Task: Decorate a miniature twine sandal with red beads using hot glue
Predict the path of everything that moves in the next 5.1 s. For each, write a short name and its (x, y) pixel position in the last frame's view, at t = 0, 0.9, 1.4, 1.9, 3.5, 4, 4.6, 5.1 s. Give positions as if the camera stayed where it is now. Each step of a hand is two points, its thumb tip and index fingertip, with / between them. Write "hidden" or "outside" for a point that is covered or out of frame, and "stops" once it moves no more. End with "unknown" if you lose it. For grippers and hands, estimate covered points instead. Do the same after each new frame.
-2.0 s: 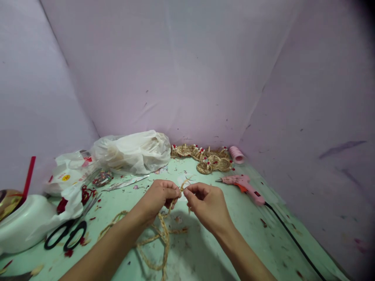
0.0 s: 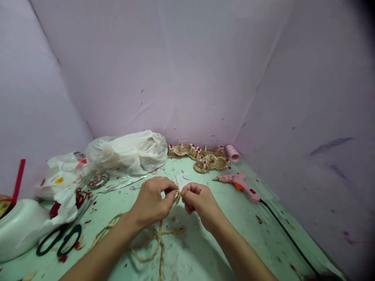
braided jute twine: (160, 231) (163, 234) (169, 226) (170, 224) (169, 224) (169, 230) (168, 227) (169, 238)
miniature twine sandal with red beads: (217, 162) (217, 162) (217, 162) (223, 153) (217, 154) stops
left hand: (173, 191)/(177, 196) (174, 195)/(177, 196) (178, 199)/(178, 201) (177, 199)/(177, 200) (178, 199)/(177, 200) (177, 200)/(177, 202) (179, 196)/(175, 197) (175, 199)/(182, 197)
right hand: (184, 195)/(183, 198) (182, 198)/(182, 201) (225, 158)/(227, 156) (229, 145)/(229, 145) (226, 146)/(225, 146) (179, 197)/(176, 200) (180, 199)/(179, 200) (181, 200)/(180, 198)

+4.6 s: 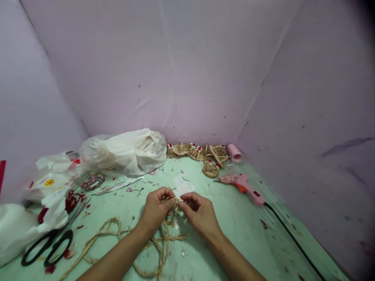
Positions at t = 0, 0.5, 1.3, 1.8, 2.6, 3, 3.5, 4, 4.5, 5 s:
braided jute twine: (166, 233) (167, 246) (170, 239) (168, 244) (170, 229) (169, 229) (168, 238) (163, 251) (162, 255) (154, 266)
left hand: (178, 200)/(174, 201) (174, 203)/(182, 201) (175, 198)/(178, 201) (174, 202)/(181, 202) (169, 187)/(164, 184) (158, 181)/(153, 176) (177, 207)/(178, 213) (180, 223)/(176, 232) (178, 216)/(180, 219) (170, 221)/(178, 222)
right hand: (179, 203)/(179, 203) (180, 203)/(179, 202) (182, 205)/(178, 202) (182, 205)/(179, 202) (183, 208)/(179, 206) (182, 206)/(180, 204) (181, 200)/(183, 200) (197, 183)/(192, 189) (210, 177)/(209, 182) (199, 229)/(190, 229)

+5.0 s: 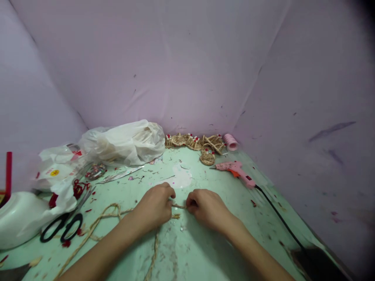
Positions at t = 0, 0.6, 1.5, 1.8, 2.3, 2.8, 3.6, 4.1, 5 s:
braided jute twine: (156, 238) (157, 232) (155, 236) (155, 235) (155, 237) (158, 240) (158, 248) stops
left hand: (169, 203)/(176, 204) (178, 200)/(175, 203) (178, 193)/(174, 195) (176, 196)/(174, 195) (174, 197)/(170, 204) (174, 199)/(173, 201) (171, 203)/(178, 208) (170, 201)/(173, 205) (168, 206)/(172, 212)
right hand: (195, 208)/(187, 209) (202, 175)/(198, 175) (193, 189)/(192, 198) (190, 190)/(198, 203) (179, 193)/(176, 189) (175, 198)/(177, 200) (173, 202)/(172, 205) (174, 201)/(174, 204) (182, 212)/(178, 212)

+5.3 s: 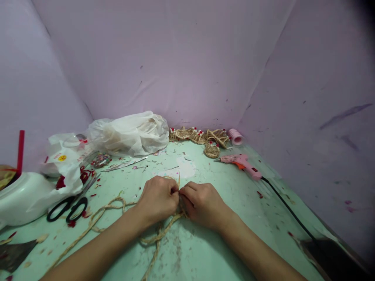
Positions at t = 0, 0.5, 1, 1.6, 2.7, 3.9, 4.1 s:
braided jute twine: (161, 233) (161, 231) (161, 228) (164, 219) stops
left hand: (172, 193)/(177, 198) (174, 193)/(178, 198) (175, 185)/(176, 188) (182, 184)/(177, 190) (179, 193)/(175, 195) (176, 190)/(172, 197) (170, 184)/(166, 191)
right hand: (186, 198)/(181, 199) (185, 197)/(182, 199) (184, 187)/(180, 191) (184, 181)/(183, 184) (180, 192)/(185, 196) (179, 190)/(180, 191) (182, 187)/(183, 182)

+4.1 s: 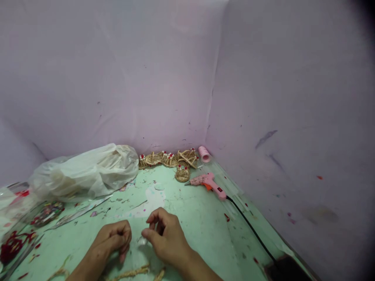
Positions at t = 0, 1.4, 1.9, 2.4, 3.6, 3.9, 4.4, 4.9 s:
braided jute twine: (134, 272) (134, 272) (134, 272) (134, 272) outside outside outside outside
left hand: (128, 236)/(123, 247) (135, 232)/(133, 241) (134, 232)/(136, 242) (132, 234)/(131, 241) (138, 273)/outside (108, 253)/(110, 253) outside (134, 263)/(137, 265)
right hand: (143, 234)/(145, 226) (136, 236)/(134, 234) (137, 234)/(135, 234) (138, 240)/(133, 236) (156, 211)/(145, 225) (133, 252)/(128, 254) (144, 237)/(133, 246) (147, 237)/(135, 222)

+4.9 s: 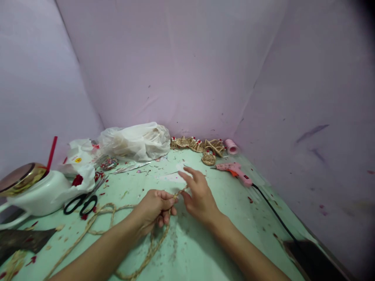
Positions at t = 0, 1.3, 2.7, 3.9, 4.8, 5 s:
braided jute twine: (157, 244) (177, 251) (174, 245) (181, 251) (183, 255) (181, 252)
left hand: (179, 200)/(179, 204) (186, 211)/(183, 216) (180, 209)/(180, 214) (176, 208)/(179, 213) (172, 213)/(173, 220) (173, 211)/(174, 216)
right hand: (186, 189)/(179, 175) (184, 201)/(188, 203) (183, 202)/(185, 205) (177, 207)/(180, 214) (180, 216)/(175, 218) (180, 211)/(177, 216)

